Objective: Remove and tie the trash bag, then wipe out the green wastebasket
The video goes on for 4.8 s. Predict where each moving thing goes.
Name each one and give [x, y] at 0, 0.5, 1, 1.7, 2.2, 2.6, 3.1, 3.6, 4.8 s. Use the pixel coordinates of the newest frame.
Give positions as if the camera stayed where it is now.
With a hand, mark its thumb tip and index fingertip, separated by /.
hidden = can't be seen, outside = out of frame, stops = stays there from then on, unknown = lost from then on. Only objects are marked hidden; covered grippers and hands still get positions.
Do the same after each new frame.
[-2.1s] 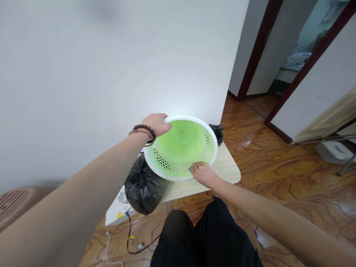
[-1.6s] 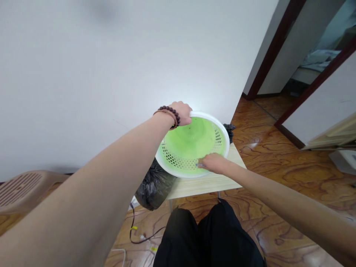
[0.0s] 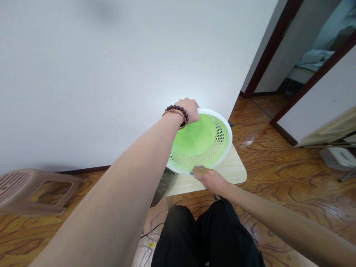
small gray wiping cloth: [193, 173] [192, 153] [194, 173] [189, 174] [194, 152] [191, 171] [190, 154] [202, 169] [197, 151]
right hand: [196, 177]/[192, 173] [192, 152]/[195, 154] [196, 172]/[195, 170] [194, 179]/[188, 173] [198, 154]/[195, 153] [195, 171]/[192, 169] [195, 158]/[191, 155] [206, 171]/[203, 171] [204, 155]/[197, 153]

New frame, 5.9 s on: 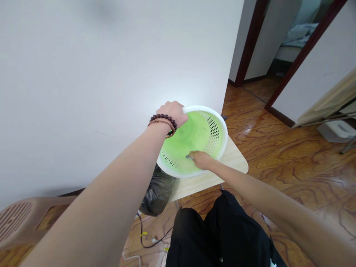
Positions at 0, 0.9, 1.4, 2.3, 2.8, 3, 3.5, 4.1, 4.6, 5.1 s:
small gray wiping cloth: [189, 156] [188, 157] [187, 152] [193, 149] [187, 174] [191, 155] [184, 162] [187, 151] [187, 172] [182, 152]
right hand: [196, 159]/[190, 156] [195, 160]/[189, 156] [196, 156]/[189, 153] [197, 155]/[191, 150] [193, 176]/[184, 170] [199, 158]/[193, 154] [190, 170]/[182, 163] [193, 154]/[187, 150] [193, 173]/[186, 168] [183, 155]/[181, 151]

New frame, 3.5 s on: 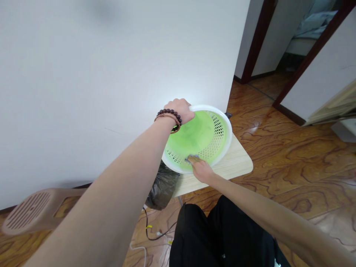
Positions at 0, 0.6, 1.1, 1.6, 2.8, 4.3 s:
small gray wiping cloth: [190, 159] [193, 148] [192, 168] [188, 149] [188, 151] [195, 147]
right hand: [195, 166]/[188, 159] [198, 151]/[193, 147] [198, 169]/[192, 165] [188, 151]/[187, 148] [193, 155]/[186, 148] [205, 153]/[194, 146]

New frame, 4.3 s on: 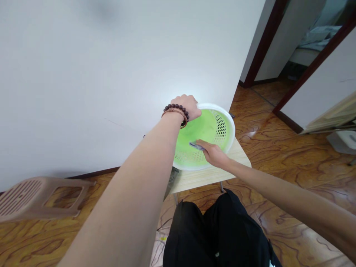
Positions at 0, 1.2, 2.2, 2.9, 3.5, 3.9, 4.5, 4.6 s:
small gray wiping cloth: [196, 146] [196, 148] [190, 167] [196, 162] [198, 144] [195, 171] [190, 151] [188, 156]
right hand: [206, 152]/[195, 144] [202, 154]/[196, 148] [196, 173]/[186, 165] [203, 170]/[193, 162] [203, 146]/[196, 142] [204, 178]/[193, 169] [194, 157]/[190, 149] [192, 164]/[186, 155]

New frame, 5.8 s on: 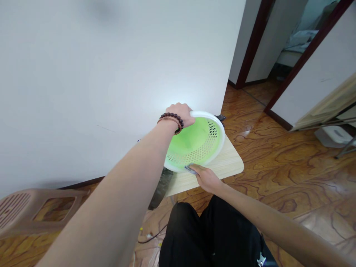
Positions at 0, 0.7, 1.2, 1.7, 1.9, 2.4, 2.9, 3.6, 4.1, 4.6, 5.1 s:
small gray wiping cloth: [190, 170] [192, 160] [192, 157] [187, 140] [196, 143] [189, 156] [191, 151] [191, 157] [193, 136] [194, 151] [192, 155]
left hand: [191, 120]/[190, 114] [178, 118]/[174, 112] [184, 118]/[187, 114] [189, 119]/[190, 113] [189, 119]/[190, 114] [191, 118]/[192, 114] stops
right hand: [198, 174]/[189, 166] [197, 167]/[192, 159] [192, 174]/[190, 158] [192, 144]/[191, 145] [197, 139]/[197, 142] [198, 158]/[192, 157] [196, 152]/[193, 152] [195, 156]/[193, 157] [194, 138]/[194, 134] [201, 152]/[195, 153] [194, 159]/[190, 155]

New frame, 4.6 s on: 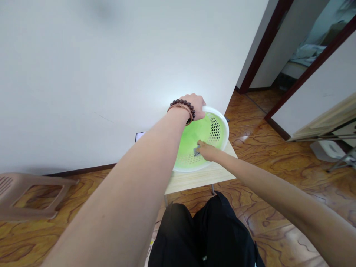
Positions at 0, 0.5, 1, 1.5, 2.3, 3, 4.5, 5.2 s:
small gray wiping cloth: [197, 151] [194, 154] [191, 153] [199, 149] [193, 163] [189, 168] [179, 172] [183, 169]
right hand: [204, 152]/[197, 152] [196, 159]/[192, 154] [194, 156]/[190, 153] [202, 153]/[198, 149] [198, 170]/[192, 160] [195, 174]/[188, 164] [186, 176]/[177, 166] [189, 173]/[180, 164]

